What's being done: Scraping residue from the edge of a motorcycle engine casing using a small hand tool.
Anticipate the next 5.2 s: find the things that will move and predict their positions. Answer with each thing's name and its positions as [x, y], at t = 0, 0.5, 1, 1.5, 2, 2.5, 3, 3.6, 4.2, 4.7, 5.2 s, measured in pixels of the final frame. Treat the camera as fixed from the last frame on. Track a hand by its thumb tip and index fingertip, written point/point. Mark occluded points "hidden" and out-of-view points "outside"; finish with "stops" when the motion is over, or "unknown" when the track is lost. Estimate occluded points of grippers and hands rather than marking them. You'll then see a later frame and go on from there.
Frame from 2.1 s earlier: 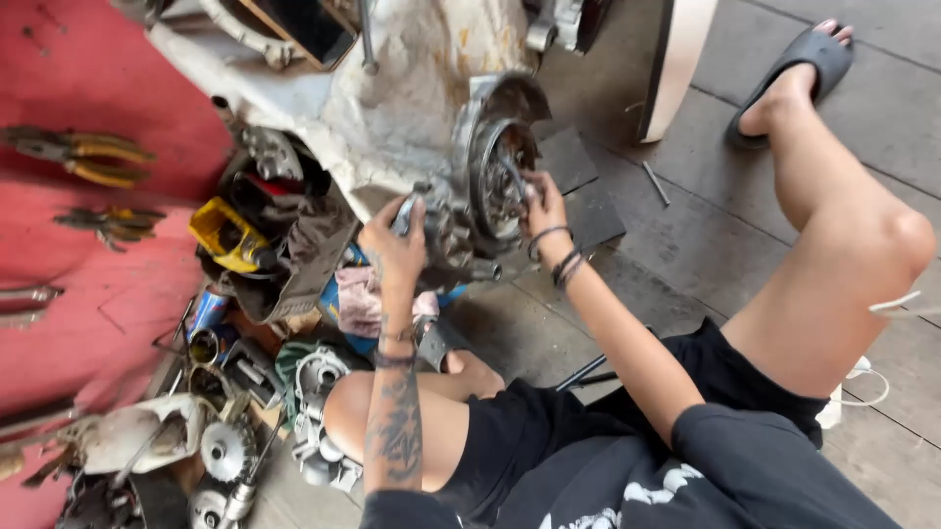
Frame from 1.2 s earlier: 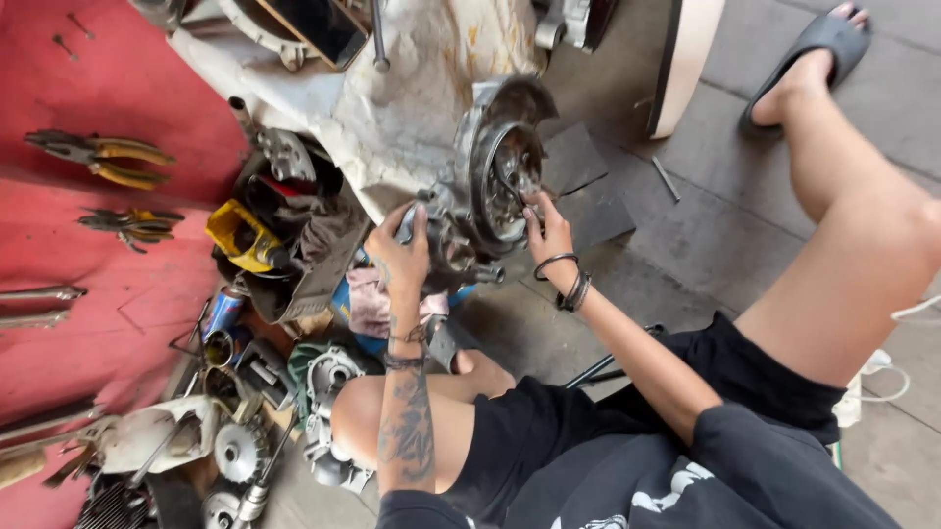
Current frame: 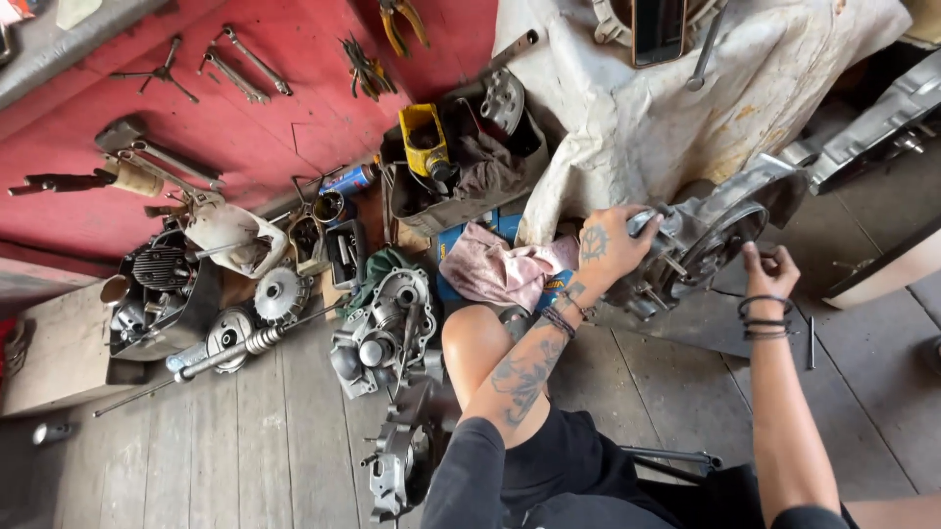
small black wire brush: [747, 251] [752, 260] [733, 256] [722, 266] [730, 271] [720, 271] [737, 271] [689, 290] [674, 309] [665, 304] [655, 321]
left hand: [662, 216]/[648, 212] [654, 227]/[644, 219] [641, 219]/[635, 212] [649, 215]/[645, 209] [649, 220]/[646, 213] [644, 221]/[639, 216] [650, 224]/[645, 217] [637, 217]/[635, 212] [638, 211]/[628, 209] [646, 203]/[635, 199] [649, 203]/[635, 202]
right hand: [749, 241]/[764, 267] [743, 253]/[746, 263] [734, 254]/[741, 271] [720, 276]/[724, 272] [733, 278]/[737, 274] [725, 276]/[726, 277] [735, 265]/[737, 266] [687, 285]/[689, 282] [670, 304]/[667, 307] [661, 303]/[657, 300] [651, 317]/[648, 325]

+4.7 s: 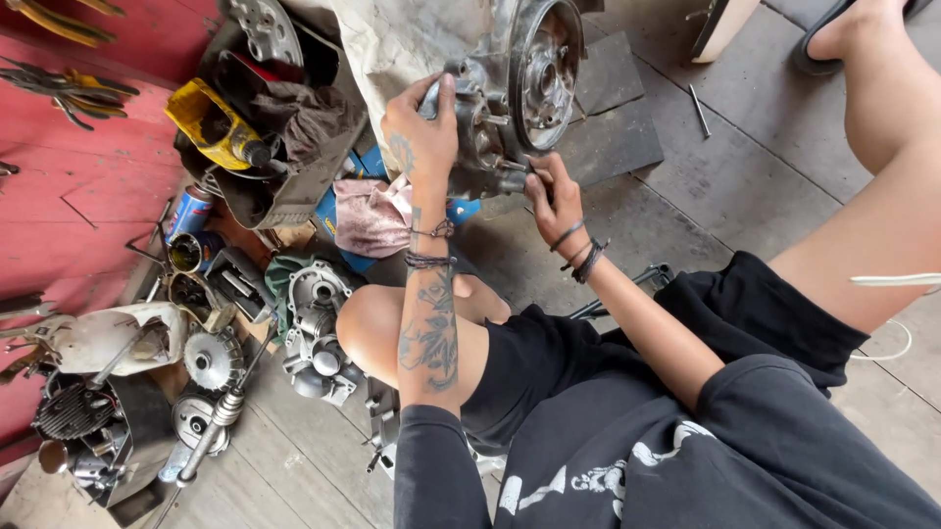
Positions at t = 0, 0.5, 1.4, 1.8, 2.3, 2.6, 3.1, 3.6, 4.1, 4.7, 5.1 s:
silver metal engine casing: [515, 85] [525, 81] [508, 95] [515, 96] [510, 110] [516, 102] [517, 98] [524, 89] [533, 84] [556, 75] [553, 73]
small black wire brush: [535, 172] [536, 194] [538, 211] [551, 208] [540, 190] [554, 256] [565, 184] [561, 147] [552, 151] [560, 118] [543, 124]
left hand: [450, 76]/[441, 76] [451, 75]/[443, 79] [448, 87]/[437, 74] [455, 92]/[444, 80] [452, 102]/[440, 89] [457, 98]/[446, 87] [462, 95]/[457, 87] [464, 86]/[454, 75] [467, 97]/[461, 85] [494, 93]/[491, 81] [489, 95]/[484, 80]
right hand: [529, 176]/[527, 171] [529, 194]/[533, 201] [525, 209]/[529, 215] [538, 199]/[548, 213] [535, 187]/[543, 195] [538, 202]/[548, 224] [565, 185]/[562, 203] [566, 148]/[577, 170] [551, 153]/[558, 176] [559, 135]/[561, 112] [540, 138]/[543, 127]

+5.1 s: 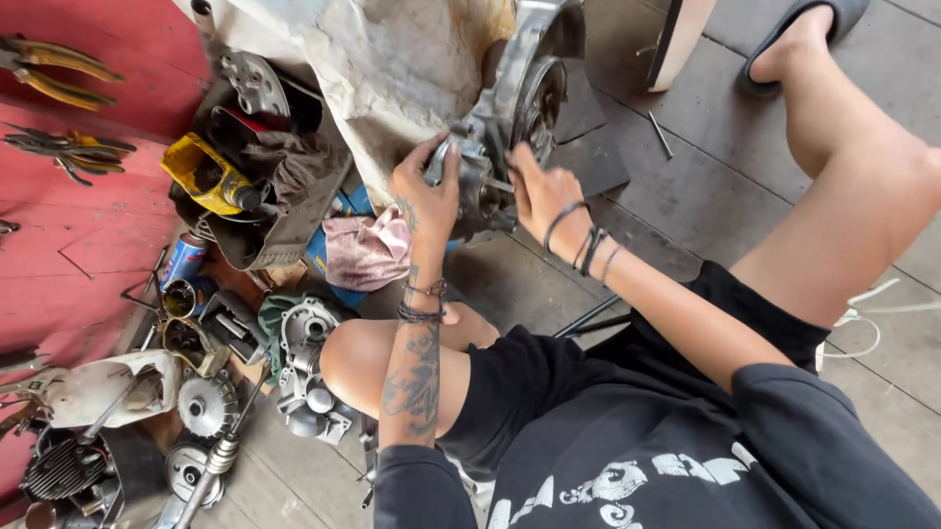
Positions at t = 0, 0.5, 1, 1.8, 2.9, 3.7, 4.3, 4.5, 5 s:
silver metal engine casing: [510, 121] [505, 124] [510, 119] [522, 125] [516, 130] [515, 131] [530, 124] [529, 126] [513, 127]
small black wire brush: [507, 165] [499, 168] [500, 170] [529, 170] [521, 179] [518, 176] [524, 169] [520, 181] [505, 172]
left hand: [455, 143]/[449, 131] [445, 150]/[439, 137] [448, 147]/[443, 137] [470, 153]/[466, 139] [463, 152]/[459, 139] [461, 155]/[456, 143] [479, 153]/[471, 140] [473, 155]/[466, 143] [456, 156]/[450, 143]
right hand: [506, 178]/[508, 168] [502, 174]/[500, 172] [503, 185]/[505, 181] [544, 181]/[547, 179] [513, 185]/[516, 174] [513, 184]/[517, 169] [529, 187]/[525, 161] [520, 202]/[517, 182] [515, 191]/[511, 172]

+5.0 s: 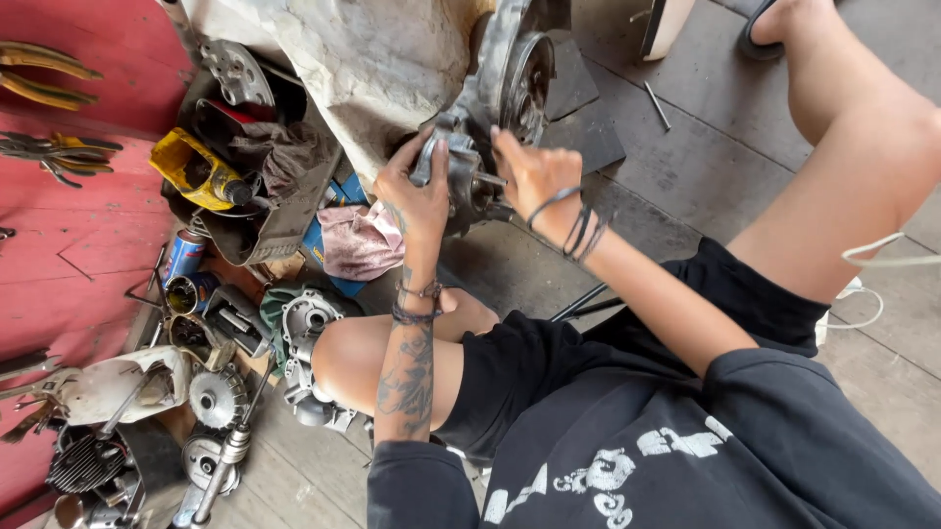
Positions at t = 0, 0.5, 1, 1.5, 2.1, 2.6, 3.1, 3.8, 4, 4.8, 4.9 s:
silver metal engine casing: [497, 106] [501, 103] [503, 107] [500, 103] [518, 105] [509, 105] [515, 106] [515, 112] [520, 108] [498, 110] [505, 101]
small black wire brush: [493, 153] [495, 147] [503, 171] [503, 170] [521, 165] [528, 172] [514, 187] [522, 173] [523, 156] [523, 129] [519, 128]
left hand: [438, 139]/[431, 125] [449, 137]/[440, 125] [444, 140]/[436, 130] [439, 138]/[432, 131] [466, 143]/[460, 133] [452, 138]/[449, 127] [453, 143]/[449, 133] [460, 149]/[454, 140] [470, 148]/[462, 136] [466, 146]/[453, 128] [461, 147]/[451, 131]
right hand: [504, 173]/[498, 152] [505, 159]/[497, 135] [507, 195]/[504, 182] [505, 190]/[500, 169] [529, 180]/[529, 178] [521, 186]/[521, 175] [519, 206]/[518, 192] [549, 200]/[540, 186] [529, 167]/[525, 145] [544, 136]/[521, 104] [550, 140]/[525, 127]

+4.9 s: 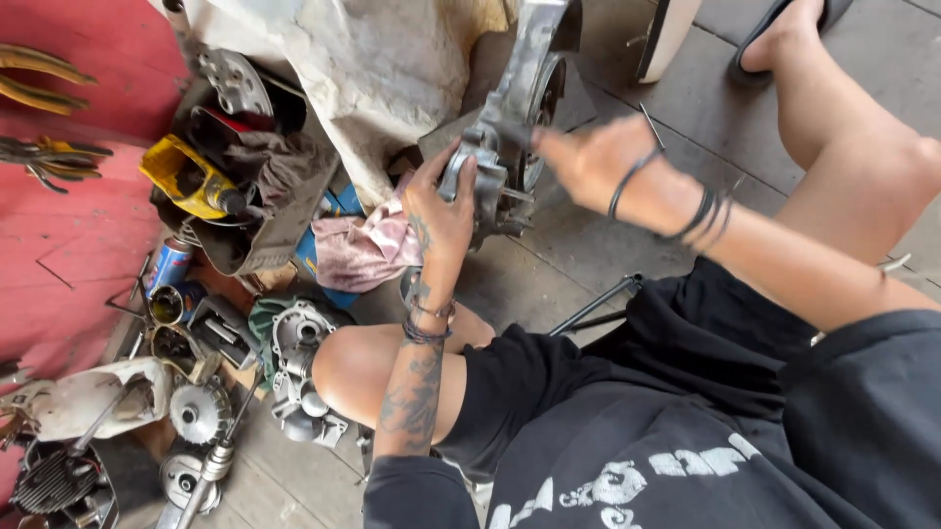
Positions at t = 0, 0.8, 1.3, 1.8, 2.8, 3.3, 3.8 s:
silver metal engine casing: [518, 112] [524, 122] [533, 120] [541, 119] [526, 121] stops
small black wire brush: [529, 140] [546, 138] [547, 161] [588, 66] [591, 48] [580, 56] hidden
left hand: [472, 156]/[461, 140] [481, 155]/[474, 138] [484, 161]/[476, 146] [499, 160]/[486, 142] [489, 158]/[480, 145] [489, 152]/[479, 140] [484, 146]/[476, 134]
right hand: [561, 152]/[534, 139] [551, 155]/[552, 144] [561, 183]/[559, 181] [615, 54]/[598, 51] [550, 100]/[568, 65] [544, 104]/[564, 66] unknown

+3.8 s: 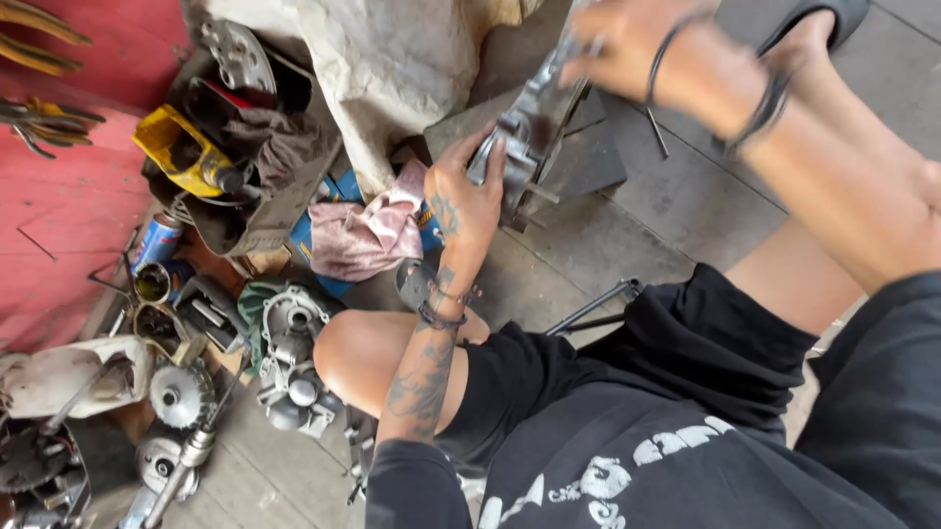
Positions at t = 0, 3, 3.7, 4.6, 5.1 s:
small black wire brush: hidden hidden [568, 79] [529, 163] [508, 118]
left hand: [500, 136]/[492, 124] [489, 142]/[481, 132] [494, 130]/[486, 124] [478, 132]/[472, 113] [473, 140]/[465, 119]

